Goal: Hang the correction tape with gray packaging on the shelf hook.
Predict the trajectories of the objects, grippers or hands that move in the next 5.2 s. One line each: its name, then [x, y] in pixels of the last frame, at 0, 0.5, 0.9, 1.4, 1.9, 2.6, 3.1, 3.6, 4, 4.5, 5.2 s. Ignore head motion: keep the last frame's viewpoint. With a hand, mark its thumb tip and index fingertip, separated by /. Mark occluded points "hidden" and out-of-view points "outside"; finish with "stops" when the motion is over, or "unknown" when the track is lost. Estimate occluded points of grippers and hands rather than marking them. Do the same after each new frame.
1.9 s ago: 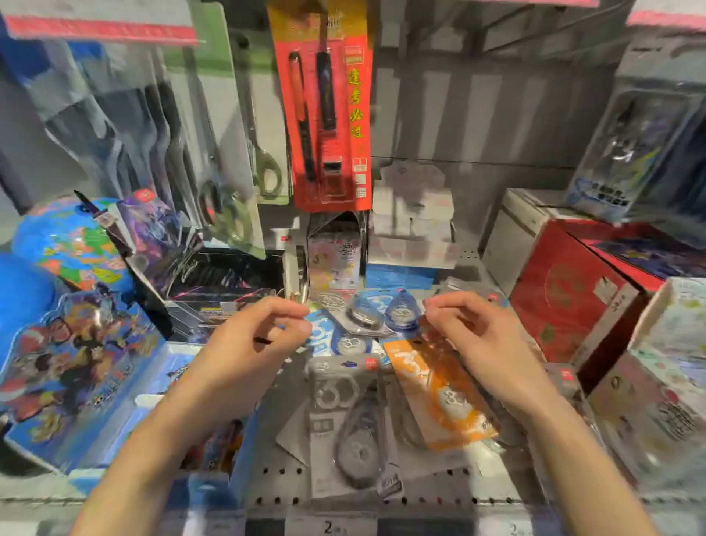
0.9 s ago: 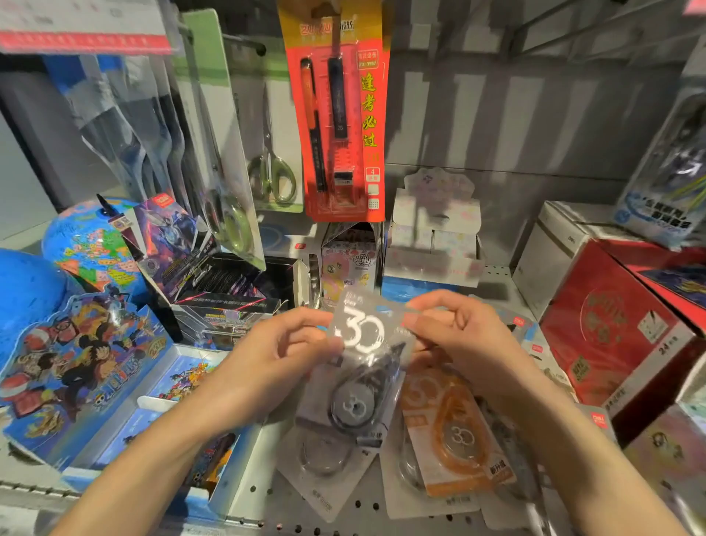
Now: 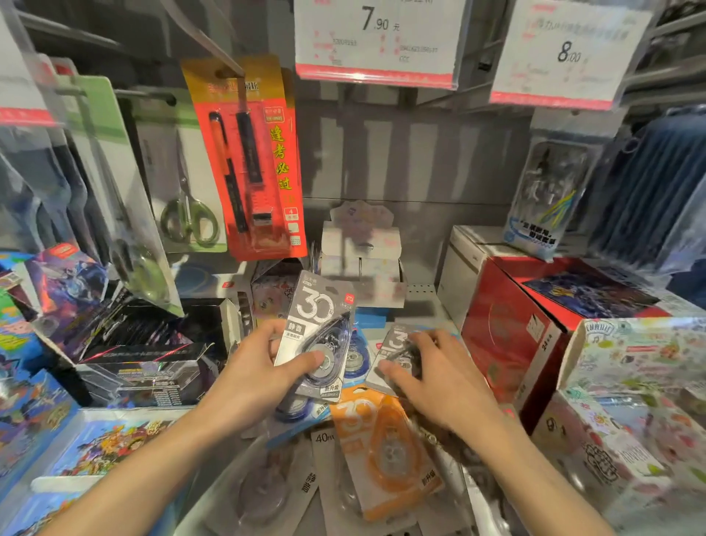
gray-packaged correction tape: [316, 335] [302, 342] [311, 330] [303, 323] [282, 325] outside outside hidden hidden hidden hidden
gray-packaged correction tape: [402, 360] [408, 347] [356, 335] [351, 333] [365, 318] outside outside outside outside outside [595, 155]
white and red 6.00 price tag: hidden hidden hidden hidden hidden outside outside outside outside [662, 13] [609, 37]
left hand: [323, 356]/[305, 331] [317, 352]/[301, 336] [335, 345]/[315, 326] [320, 353]/[304, 326] [296, 356]/[289, 329] [578, 336]/[521, 296] outside outside outside outside/[704, 96] [683, 227]/[597, 157]
right hand: [383, 361]/[410, 340] [401, 357]/[405, 325] [350, 367]/[355, 320] [362, 354]/[370, 337] [393, 344]/[399, 315] outside outside outside outside outside [566, 167]/[566, 154]

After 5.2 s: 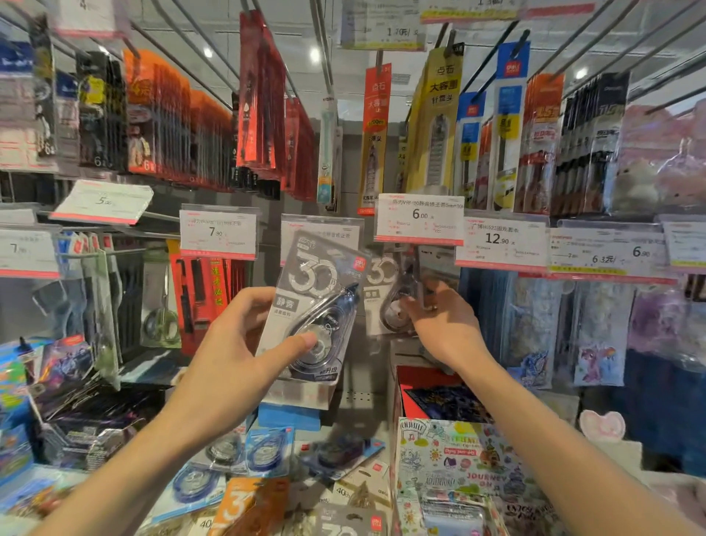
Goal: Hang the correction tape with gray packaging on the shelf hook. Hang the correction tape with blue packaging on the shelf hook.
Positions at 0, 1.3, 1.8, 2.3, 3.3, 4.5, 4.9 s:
gray-packaged correction tape: [313, 306] [427, 322] [424, 303] [421, 309] [388, 290] [383, 285] [383, 285]
gray-packaged correction tape: [393, 292] [369, 297] stops
left hand: [319, 339]/[298, 300] [377, 225]/[380, 229] [375, 206]/[379, 218] [374, 260]/[374, 263] [368, 303]/[361, 278] [172, 450]/[176, 448] [138, 446]/[139, 441]
right hand: [403, 297]/[420, 287] [449, 357]/[454, 300] [448, 329]/[462, 267] [439, 323]/[458, 274] [403, 299]/[416, 275] [364, 455]/[355, 449] [283, 452]/[275, 451]

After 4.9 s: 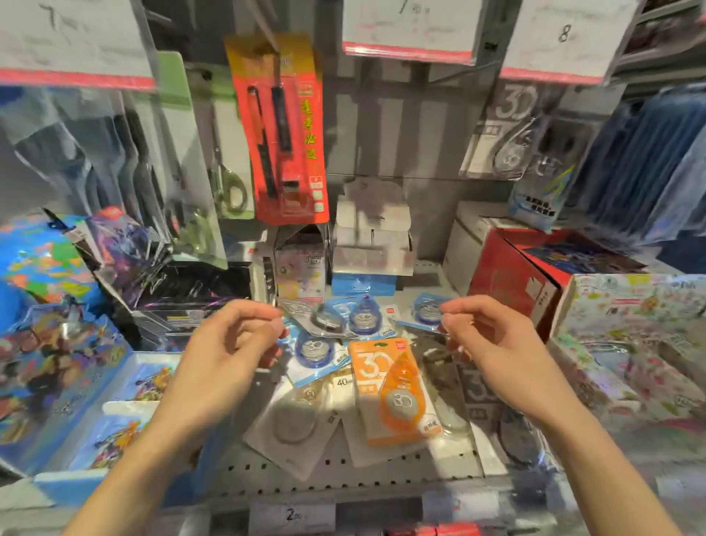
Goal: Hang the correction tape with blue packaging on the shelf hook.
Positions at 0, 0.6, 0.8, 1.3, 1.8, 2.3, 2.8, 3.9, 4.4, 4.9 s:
gray-packaged correction tape: [318, 317] [322, 318] [322, 314] [328, 301] [363, 289] [409, 316] [414, 323] [396, 281] [402, 235] [595, 197]
gray-packaged correction tape: [502, 418] [502, 418] [502, 418] [502, 418] [502, 418] [495, 409] [483, 395] [440, 318] [496, 244] outside
left hand: [277, 324]/[282, 318] [325, 311]/[299, 297] [319, 311]/[305, 299] [306, 303]/[304, 270] [360, 297]/[346, 279] [405, 326]/[394, 303] [415, 328]/[403, 305] [409, 301]/[392, 267] [419, 253]/[383, 196] [622, 220]/[594, 141]
right hand: [449, 315]/[441, 315] [371, 328]/[367, 326] [371, 327]/[367, 323] [365, 303]/[366, 291] [384, 278]/[385, 260] [468, 368]/[472, 331] [476, 396]/[486, 347] [451, 341]/[463, 314] [508, 269]/[517, 235] outside

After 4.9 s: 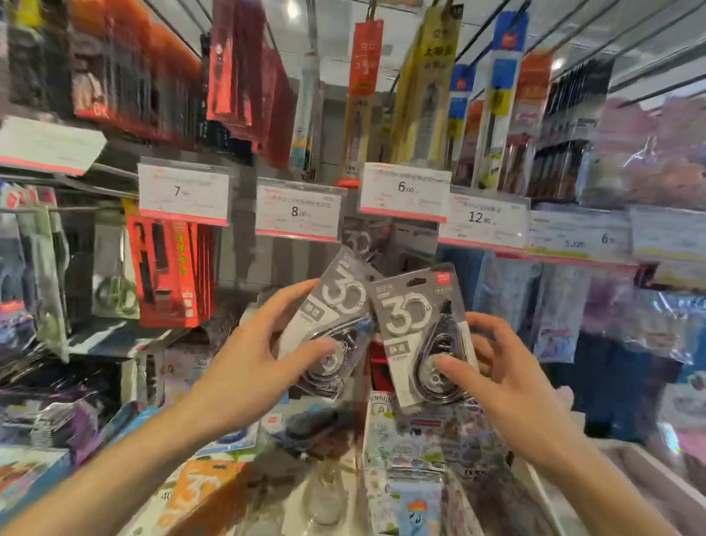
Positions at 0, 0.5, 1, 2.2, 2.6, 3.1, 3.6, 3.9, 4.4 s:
gray-packaged correction tape: [331, 324] [345, 265] [317, 236] [330, 288] [388, 300] [410, 282] [403, 276] [402, 279] [386, 279]
gray-packaged correction tape: [426, 337] [444, 329] [399, 275] [342, 265] stops
left hand: [334, 344]/[326, 281] [344, 288]/[331, 216] [311, 267]/[301, 189] [318, 304]/[308, 254] [351, 297]/[359, 265] [367, 183]/[370, 196] [360, 179]/[366, 190] [359, 181]/[366, 190] [343, 266]/[344, 264]
right hand: [444, 360]/[452, 321] [462, 341]/[470, 308] [411, 292]/[432, 253] [366, 310]/[359, 290] [396, 331]/[421, 281] [428, 315]/[449, 262] [428, 303]/[449, 241] [423, 300]/[449, 245] [404, 294]/[418, 254]

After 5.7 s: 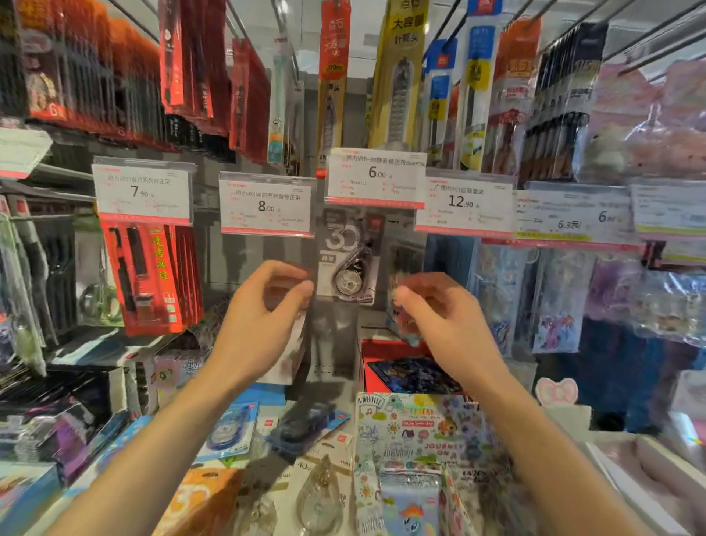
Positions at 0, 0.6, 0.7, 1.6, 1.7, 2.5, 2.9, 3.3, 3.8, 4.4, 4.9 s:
blue-packaged correction tape: hidden hidden hidden [111, 446] [113, 446] [162, 393] [144, 395] [121, 402] [141, 401] [120, 390] [55, 387]
blue-packaged correction tape: [228, 431] [228, 431] [228, 431] [168, 424] [166, 423] [113, 400] [113, 400] [119, 402] [80, 375] [36, 379] outside
left hand: [306, 283]/[310, 276] [196, 387]/[203, 382] [160, 388]/[164, 384] [140, 458]/[150, 430] [141, 462]/[154, 431] [184, 416]/[187, 371] [169, 421]/[164, 391] [155, 419]/[144, 395] [178, 411]/[169, 396] [160, 419]/[157, 390] [125, 413]/[140, 370]
right hand: [402, 287]/[399, 286] [359, 408]/[350, 404] [332, 408]/[323, 403] [211, 433]/[207, 437] [212, 437]/[208, 443] [243, 389]/[249, 367] [236, 399]/[244, 373] [205, 436]/[225, 418] [208, 425]/[225, 393] [180, 426]/[221, 407] [195, 417]/[245, 385]

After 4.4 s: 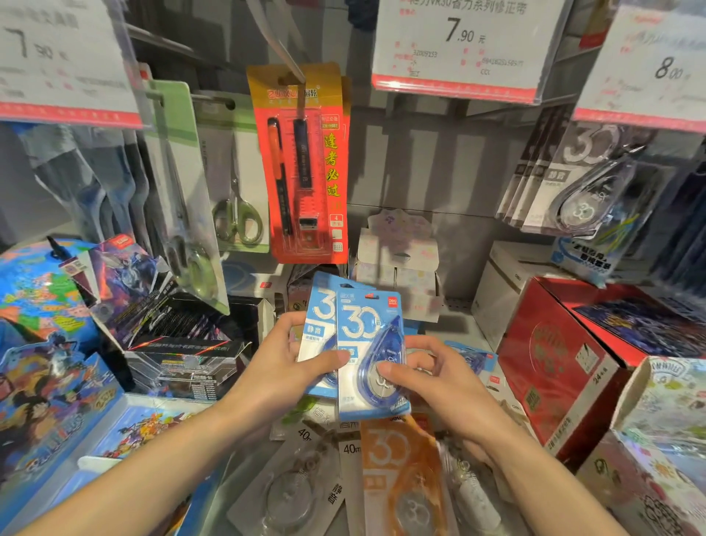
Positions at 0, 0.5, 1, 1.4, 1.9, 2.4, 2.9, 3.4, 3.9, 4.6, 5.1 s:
blue-packaged correction tape: [328, 335] [345, 338] [501, 315] outside outside outside outside outside outside outside outside
blue-packaged correction tape: [371, 351] [447, 380] hidden hidden outside outside outside [671, 184] outside outside hidden
left hand: [344, 361]/[324, 327] [356, 366]/[341, 311] [497, 342]/[477, 271] outside outside outside outside outside/[698, 95] outside outside outside
right hand: [380, 373]/[394, 347] [450, 376]/[463, 333] outside/[670, 297] outside outside outside outside [626, 198]/[637, 173] outside outside outside

